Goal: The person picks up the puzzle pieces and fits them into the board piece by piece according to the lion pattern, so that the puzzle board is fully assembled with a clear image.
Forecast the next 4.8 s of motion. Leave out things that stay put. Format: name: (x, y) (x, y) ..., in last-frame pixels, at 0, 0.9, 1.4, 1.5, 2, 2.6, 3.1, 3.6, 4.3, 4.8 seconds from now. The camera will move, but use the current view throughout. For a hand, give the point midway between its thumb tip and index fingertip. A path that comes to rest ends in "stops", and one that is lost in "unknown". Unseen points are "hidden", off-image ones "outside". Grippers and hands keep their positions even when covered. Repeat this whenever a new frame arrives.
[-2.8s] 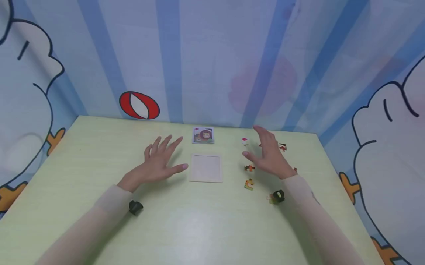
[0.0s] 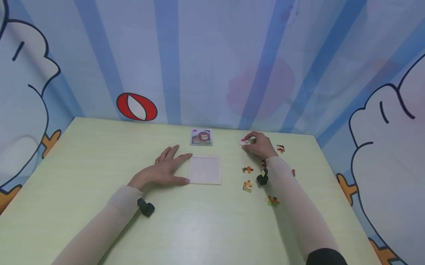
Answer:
white puzzle piece with pink mark: (245, 143) (239, 143) (226, 147) (224, 148) (216, 152) (206, 158) (200, 160) (197, 161) stops
right hand: (241, 142) (237, 140) (225, 144) (224, 145) (216, 148) (207, 154) (202, 155) (201, 156) stops

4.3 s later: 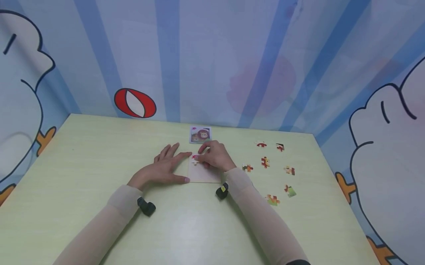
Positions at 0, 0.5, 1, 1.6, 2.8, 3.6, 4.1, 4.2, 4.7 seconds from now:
white puzzle piece with red mane arc: (262, 144) (262, 144) (262, 144) (262, 144) (262, 144) (261, 143) (259, 143) (258, 142) (250, 142)
right hand: (198, 154) (198, 154) (198, 154) (205, 145) (251, 140) (257, 141) (258, 141) (257, 141) (248, 140)

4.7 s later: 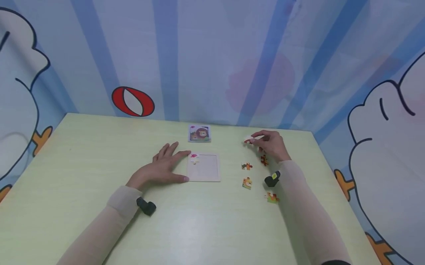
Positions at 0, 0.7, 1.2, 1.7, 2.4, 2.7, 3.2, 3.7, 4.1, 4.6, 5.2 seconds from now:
white puzzle piece with red mane arc: (249, 140) (231, 142) (221, 149) (210, 154) (204, 158) stops
right hand: (247, 139) (231, 140) (223, 146) (212, 151) (205, 153) (206, 153) (206, 153) (209, 149) (221, 143) (239, 138) (256, 137)

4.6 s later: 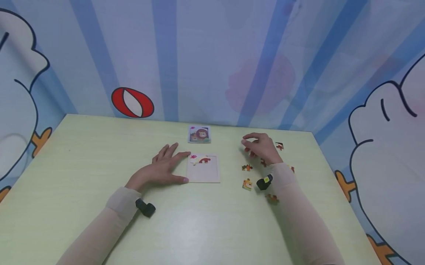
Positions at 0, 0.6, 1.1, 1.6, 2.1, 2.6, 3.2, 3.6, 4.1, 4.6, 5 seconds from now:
puzzle piece with dark corner: (280, 146) (280, 146) (280, 146) (280, 146) (280, 146) (281, 145) (279, 146) (273, 145) (262, 142) (246, 145) (236, 150)
right hand: (239, 139) (257, 138) (270, 138) (275, 143) (274, 145) (276, 145) (276, 144) (271, 142) (260, 139) (245, 142) (236, 146)

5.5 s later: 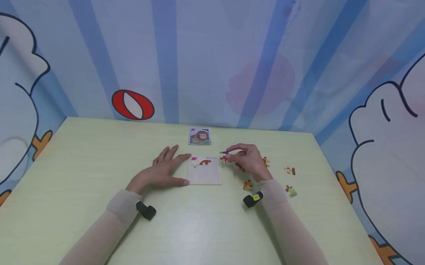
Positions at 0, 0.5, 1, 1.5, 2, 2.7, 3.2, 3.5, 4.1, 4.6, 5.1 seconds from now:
puzzle piece with dark corner: (224, 156) (216, 160) (212, 161) stops
right hand: (224, 152) (216, 155) (213, 156) (212, 157) (213, 157) (221, 150) (234, 150) (241, 154) (244, 163) stops

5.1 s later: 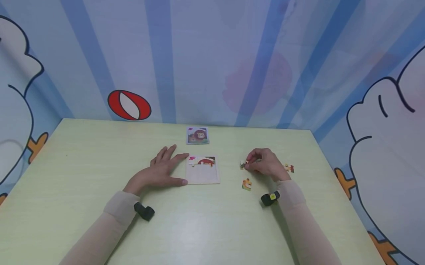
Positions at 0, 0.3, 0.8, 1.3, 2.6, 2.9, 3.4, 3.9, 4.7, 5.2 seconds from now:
green and orange puzzle piece: (244, 164) (242, 162) (234, 155) (219, 154) (195, 168) stops
right hand: (243, 161) (241, 158) (233, 153) (220, 151) (197, 162) (196, 163) (198, 163) (198, 164) (204, 156) (223, 150)

